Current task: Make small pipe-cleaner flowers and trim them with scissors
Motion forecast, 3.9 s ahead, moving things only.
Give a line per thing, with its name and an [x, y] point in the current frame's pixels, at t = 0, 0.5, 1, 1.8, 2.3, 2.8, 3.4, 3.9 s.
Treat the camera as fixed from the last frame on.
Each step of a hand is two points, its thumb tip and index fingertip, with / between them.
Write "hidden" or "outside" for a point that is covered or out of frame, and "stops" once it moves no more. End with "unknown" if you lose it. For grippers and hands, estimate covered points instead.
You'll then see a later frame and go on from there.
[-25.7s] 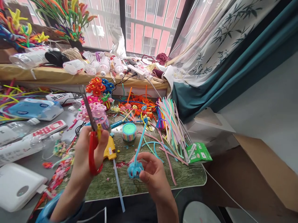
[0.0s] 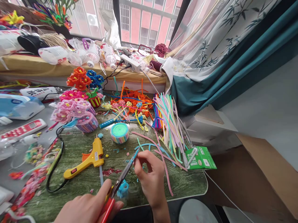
red and yellow handled scissors: hidden hidden [108, 180] [99, 146] [101, 144] [95, 141] [100, 136] [82, 136]
light blue pipe-cleaner flower with stem: [128, 175] [129, 174] [135, 178] [96, 194] [99, 181] [113, 169] [124, 157] [129, 151]
right hand: [135, 160]/[132, 166] [139, 155]/[140, 161] [144, 153]/[145, 157] [105, 151]/[109, 156] [100, 145]/[104, 152] [108, 183]/[105, 183] [125, 169]/[118, 171] [140, 153]/[132, 156]

